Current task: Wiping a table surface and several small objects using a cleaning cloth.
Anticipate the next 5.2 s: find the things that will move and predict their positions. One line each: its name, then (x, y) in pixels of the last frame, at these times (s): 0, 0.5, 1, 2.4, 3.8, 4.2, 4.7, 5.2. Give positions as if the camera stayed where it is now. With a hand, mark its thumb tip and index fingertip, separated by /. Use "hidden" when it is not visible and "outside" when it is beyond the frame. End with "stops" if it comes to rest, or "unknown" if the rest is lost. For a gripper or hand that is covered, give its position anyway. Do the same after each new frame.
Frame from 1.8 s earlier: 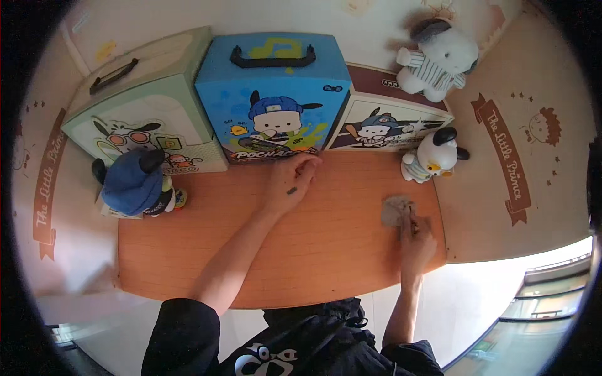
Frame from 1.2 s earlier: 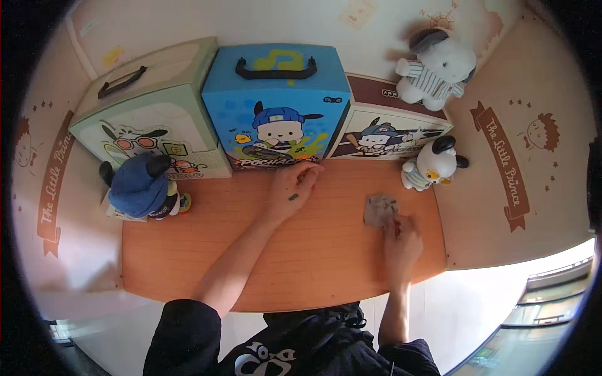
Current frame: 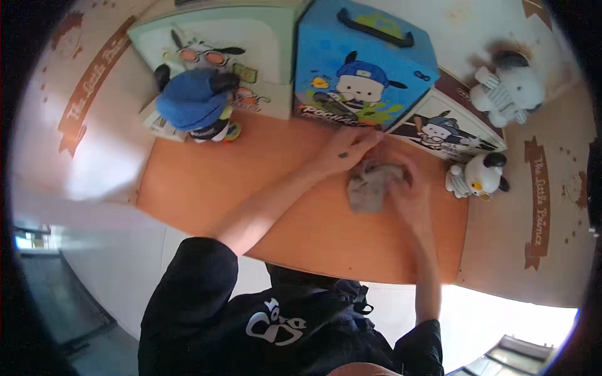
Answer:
gray cleaning cloth: (373, 185) (376, 191) (311, 149) (263, 208) (382, 216) (337, 146) (307, 139) (358, 154)
left hand: (378, 140)/(378, 147) (371, 192)/(385, 183) (323, 165)/(328, 143) (289, 227)/(285, 209) (385, 237)/(385, 217) (342, 165)/(344, 145) (309, 154)/(304, 137) (349, 164)/(359, 155)
right hand: (389, 181)/(389, 158) (410, 165)/(413, 149) (398, 168)/(395, 153) (396, 179)/(388, 173) (416, 154)/(411, 148) (419, 157)/(414, 150) (417, 159)/(410, 151) (407, 162)/(399, 155)

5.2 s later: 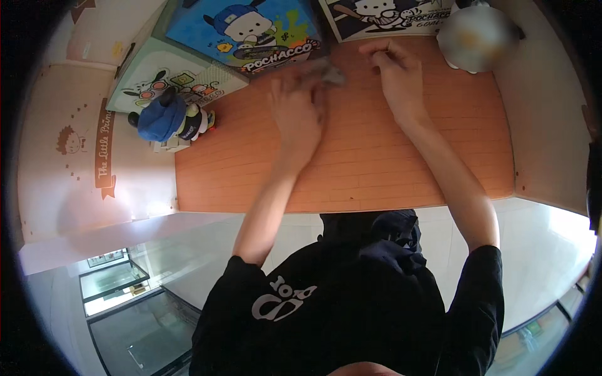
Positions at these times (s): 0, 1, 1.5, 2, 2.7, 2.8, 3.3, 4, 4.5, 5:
gray cleaning cloth: (322, 75) (364, 152) (352, 152) (321, 142) (327, 150) (306, 117) (325, 119) (318, 105) (369, 51) (387, 54)
left hand: (318, 89)/(324, 76) (363, 177)/(364, 161) (359, 177)/(350, 156) (332, 168)/(324, 143) (331, 156)/(320, 149) (311, 113)/(301, 110) (325, 149)/(326, 123) (287, 63)/(296, 71) (296, 62)/(305, 79) (301, 64)/(309, 76)
right hand: (374, 56)/(358, 52) (385, 40)/(369, 37) (376, 47)/(360, 45) (379, 46)/(363, 44) (379, 43)/(363, 38) (376, 41)/(363, 37) (374, 45)/(359, 41) (336, 106)/(326, 99) (382, 59)/(380, 51) (401, 63)/(401, 60)

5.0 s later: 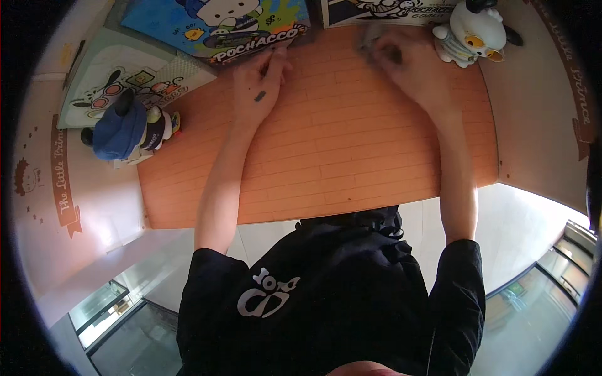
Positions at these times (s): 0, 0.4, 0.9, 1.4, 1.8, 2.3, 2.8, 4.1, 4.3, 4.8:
gray cleaning cloth: (374, 42) (377, 50) (338, 69) (341, 86) (354, 142) (354, 134) (427, 123) (306, 174) (479, 126) (431, 125)
right hand: (389, 52)/(389, 49) (375, 68)/(373, 65) (367, 57)/(368, 54) (355, 100)/(351, 97) (384, 149)/(385, 135) (383, 152)/(388, 147) (462, 116)/(466, 113) (330, 210)/(327, 201) (472, 156)/(474, 151) (438, 150)/(443, 132)

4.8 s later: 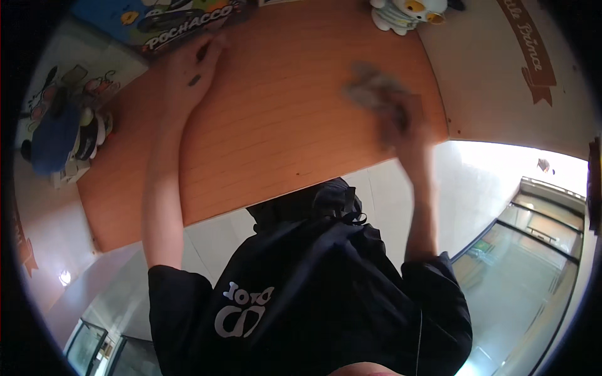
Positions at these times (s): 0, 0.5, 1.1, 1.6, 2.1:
gray cleaning cloth: (373, 91) (284, 20) (233, 65) (232, 88) (231, 100)
left hand: (221, 42)/(223, 44) (225, 36)/(232, 38) (201, 20)/(217, 24) (185, 20)/(206, 20) (202, 29)/(221, 33)
right hand: (384, 115)/(386, 97) (311, 23)/(299, 5) (242, 111)/(218, 80) (249, 168)/(235, 127) (260, 144)/(246, 111)

